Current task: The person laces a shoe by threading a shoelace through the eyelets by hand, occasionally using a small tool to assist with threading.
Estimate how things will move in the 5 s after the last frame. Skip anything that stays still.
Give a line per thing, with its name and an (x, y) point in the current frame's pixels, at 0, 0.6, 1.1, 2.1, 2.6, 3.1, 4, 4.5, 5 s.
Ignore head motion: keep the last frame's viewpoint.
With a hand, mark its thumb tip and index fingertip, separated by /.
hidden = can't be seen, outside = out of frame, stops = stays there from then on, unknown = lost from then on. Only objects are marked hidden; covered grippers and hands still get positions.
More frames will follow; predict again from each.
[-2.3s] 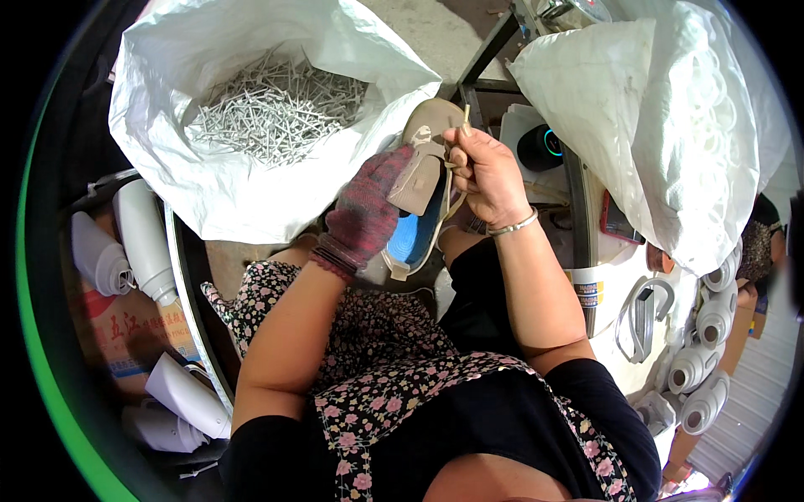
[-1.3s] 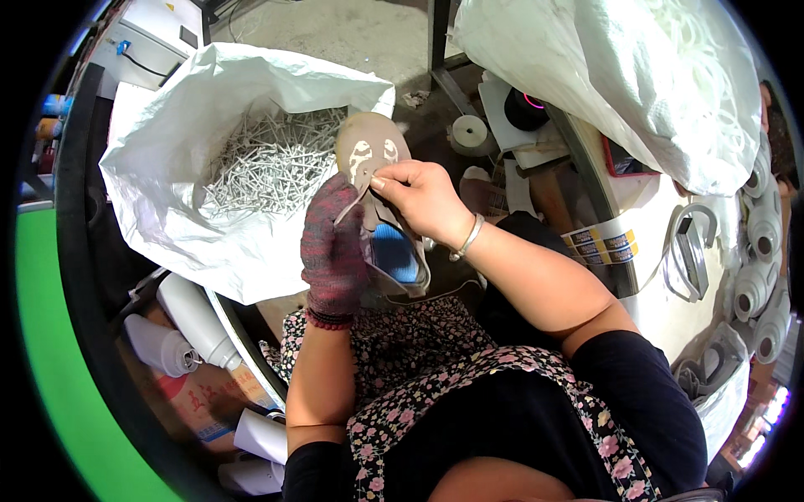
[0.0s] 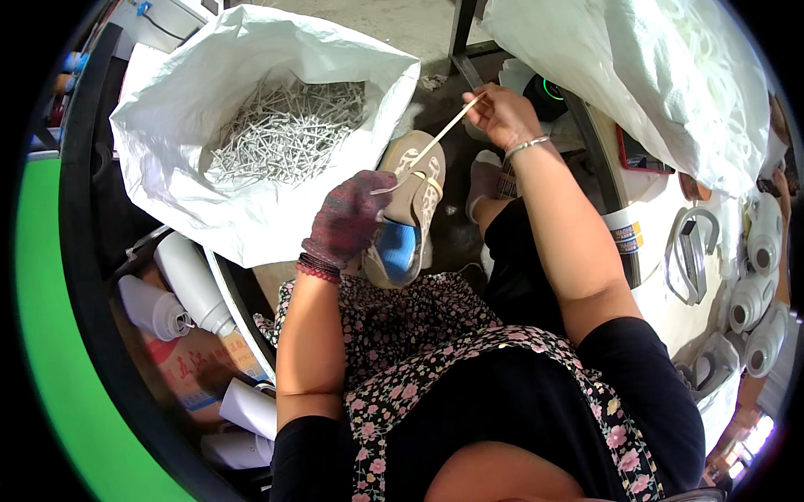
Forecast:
tan leopard-print shoe with blue insole: (404, 207) (266, 224) (237, 211) (428, 241) (413, 214) stops
beige flat shoelace: (427, 151) (300, 181) (300, 168) (447, 157) (447, 134) (382, 146) (398, 217) (402, 180) (439, 172)
left hand: (385, 202)/(389, 187) (231, 219)/(228, 210) (201, 211)/(198, 199) (404, 235)/(402, 226) (400, 220)/(395, 211) (408, 181)/(420, 162) (411, 213)/(418, 195) (352, 239)/(370, 203) (405, 215)/(391, 206)
right hand: (486, 86)/(478, 88) (537, 117)/(528, 113) (509, 149)/(511, 151) (440, 122)/(463, 137) (475, 99)/(470, 111) (375, 82)/(346, 100) (393, 166)/(366, 161) (422, 128)/(426, 136) (472, 122)/(473, 121)

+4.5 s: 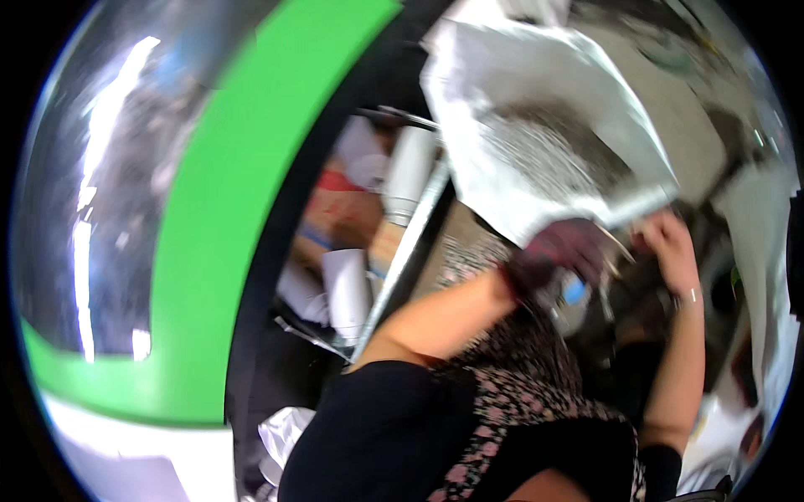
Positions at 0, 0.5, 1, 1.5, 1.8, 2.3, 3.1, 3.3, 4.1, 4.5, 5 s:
tan leopard-print shoe with blue insole: (578, 286) (578, 286) (578, 286) (578, 286) (590, 295) (581, 311) (582, 308) (580, 310) (587, 299) (585, 303) (575, 307)
beige flat shoelace: (616, 246) (630, 276) (615, 279) (615, 284) (616, 297) (616, 299) (601, 311) (603, 308) (587, 307) (614, 285) (620, 281)
left hand: (575, 243)/(593, 240) (591, 279)/(587, 266) (588, 322)/(587, 319) (585, 314)/(584, 310) (595, 307)/(586, 302) (571, 291)/(573, 283) (575, 291)/(571, 285) (574, 290)/(575, 286) (585, 305)/(583, 300) (596, 285)/(599, 284) (577, 270)/(571, 256)
right hand: (646, 229)/(644, 237) (675, 263)/(676, 264) (639, 269)/(638, 273) (634, 269)/(632, 271) (620, 279)/(618, 279) (686, 285)/(686, 292) (609, 294)/(612, 295) (606, 287)/(608, 288) (601, 305)/(605, 303) (621, 290)/(624, 303) (688, 304)/(690, 320)

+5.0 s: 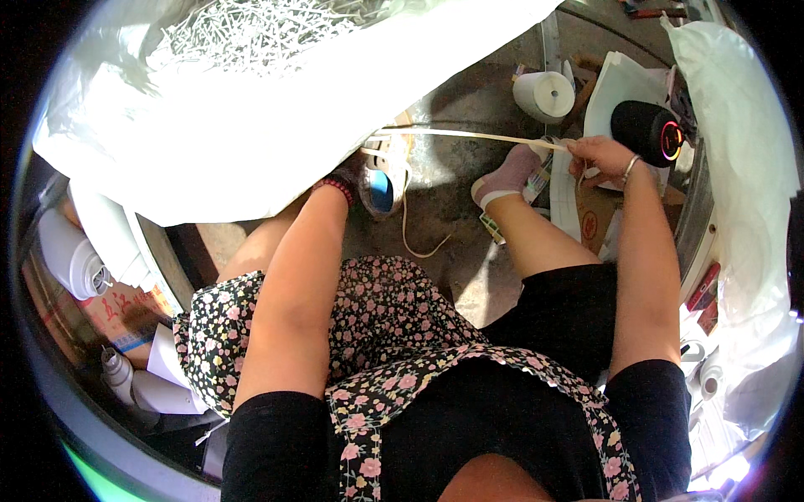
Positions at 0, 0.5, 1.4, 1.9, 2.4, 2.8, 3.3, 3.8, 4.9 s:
tan leopard-print shoe with blue insole: (384, 164) (383, 160) (410, 165) (437, 147) (441, 151) (439, 137) (425, 157) (243, 60) (417, 136)
beige flat shoelace: (440, 133) (454, 115) (436, 170) (453, 132) (458, 140) (453, 130) (450, 125) (332, 106) (406, 125)
left hand: (362, 136)/(344, 121) (363, 148)/(342, 131) (395, 160)/(395, 133) (433, 192)/(438, 155) (442, 191)/(435, 147) (448, 180)/(434, 145) (394, 147)/(387, 133) (219, 79)/(203, 75) (379, 167)/(373, 158)
right hand: (567, 140)/(575, 158) (622, 88)/(610, 93) (447, 161)/(436, 155) (444, 161)/(438, 150) (455, 165)/(447, 157) (459, 159)/(468, 119) (583, 74)/(567, 76) (501, 220)/(492, 213) (495, 127)/(489, 108)

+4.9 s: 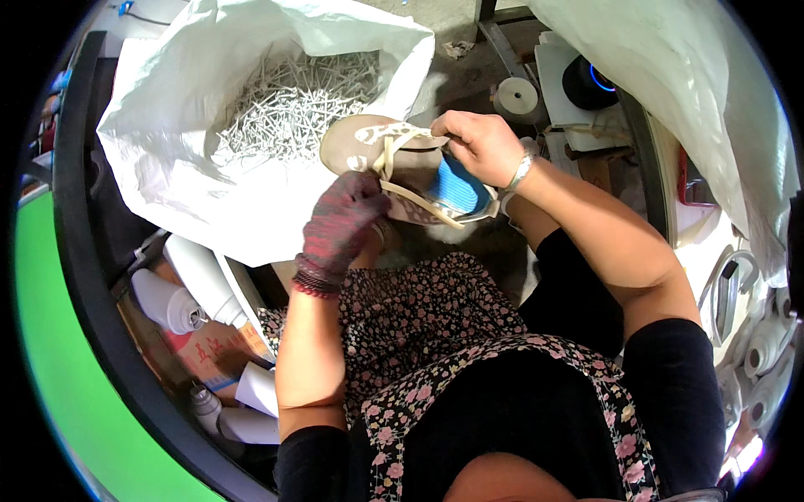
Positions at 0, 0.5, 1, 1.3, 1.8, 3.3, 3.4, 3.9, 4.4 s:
tan leopard-print shoe with blue insole: (408, 169) (432, 209) (388, 195) (368, 201) (414, 159) (429, 217) (426, 216) (432, 217) (428, 225)
beige flat shoelace: (389, 163) (426, 203) (428, 179) (418, 181) (424, 168) (437, 199) (434, 200) (432, 190) (431, 186)
left hand: (377, 194)/(374, 190) (410, 223)/(407, 174) (365, 217)/(351, 184) (338, 225)/(330, 188) (392, 178)/(371, 153) (411, 228)/(418, 220) (408, 227)/(414, 219) (408, 218)/(412, 209) (404, 215)/(409, 200)
right hand: (454, 143)/(439, 131) (449, 166)/(431, 159) (551, 119)/(549, 125) (560, 105)/(554, 107) (440, 143)/(434, 138) (437, 179)/(428, 178) (445, 191)/(422, 182) (434, 209)/(430, 202) (434, 232)/(437, 231)

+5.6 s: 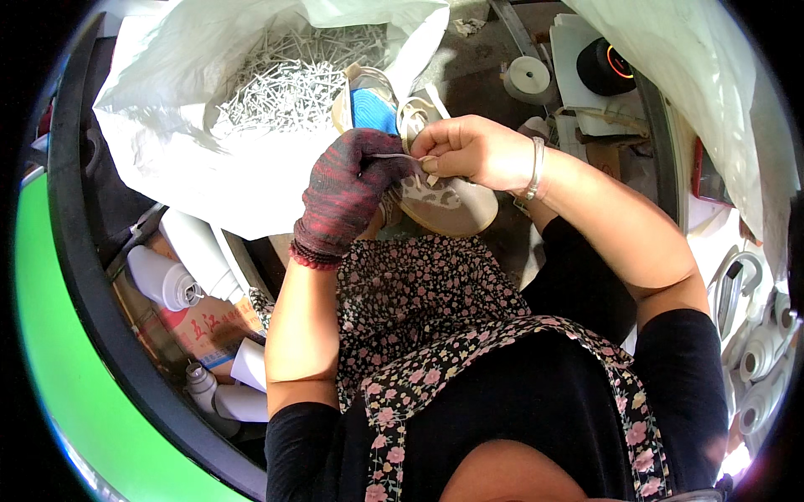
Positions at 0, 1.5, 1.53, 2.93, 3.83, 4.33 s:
tan leopard-print shoe with blue insole: (412, 157) (356, 117) (352, 121) (397, 141) (436, 116) (405, 114)
beige flat shoelace: (420, 141) (370, 177) (377, 191) (418, 140) (426, 93) (389, 108)
left hand: (398, 165)/(391, 151) (345, 129)/(339, 126) (342, 131)/(337, 128) (378, 159)/(377, 143) (414, 168)/(407, 139) (362, 147)/(353, 121)
right hand: (427, 168)/(411, 161) (620, 442)/(592, 441) (667, 438)/(631, 437) (496, 81)/(469, 64) (436, 122)/(427, 115) (418, 121)/(413, 111)

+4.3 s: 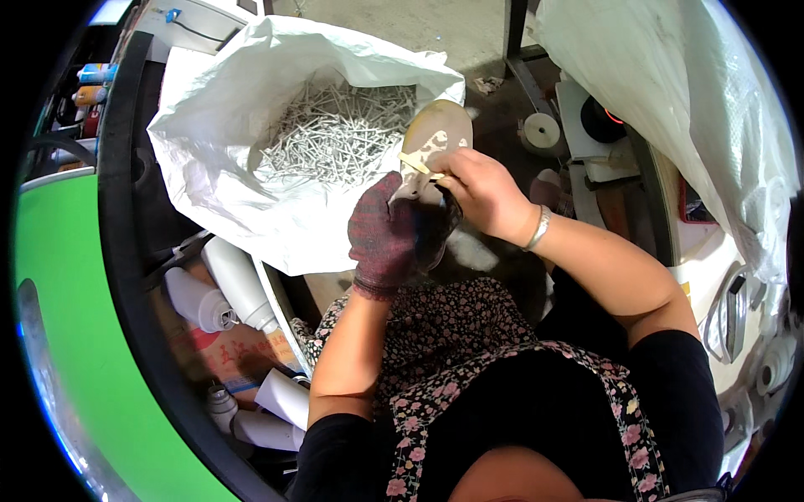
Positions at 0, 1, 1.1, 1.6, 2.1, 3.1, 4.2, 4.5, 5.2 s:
tan leopard-print shoe with blue insole: (433, 173) (433, 186) (435, 187) (410, 200) (406, 188) (423, 187) (420, 175) (405, 175) (386, 178)
beige flat shoelace: (421, 168) (417, 168) (436, 188) (413, 192) (422, 192) (411, 200) (411, 190) (393, 205) (369, 174)
left hand: (399, 200)/(392, 177) (423, 209)/(423, 182) (421, 207)/(420, 178) (372, 196)/(372, 166) (364, 191)/(362, 163) (419, 195)/(410, 183) (410, 201)/(386, 176) (378, 193)/(370, 176) (351, 188)/(352, 172)
right hand: (444, 180)/(440, 171) (428, 177)/(417, 164) (432, 177)/(426, 169) (487, 119)/(485, 146) (470, 160)/(456, 182) (418, 221)/(432, 220) (397, 204)/(420, 209) (400, 257)/(436, 255) (481, 182)/(466, 180)

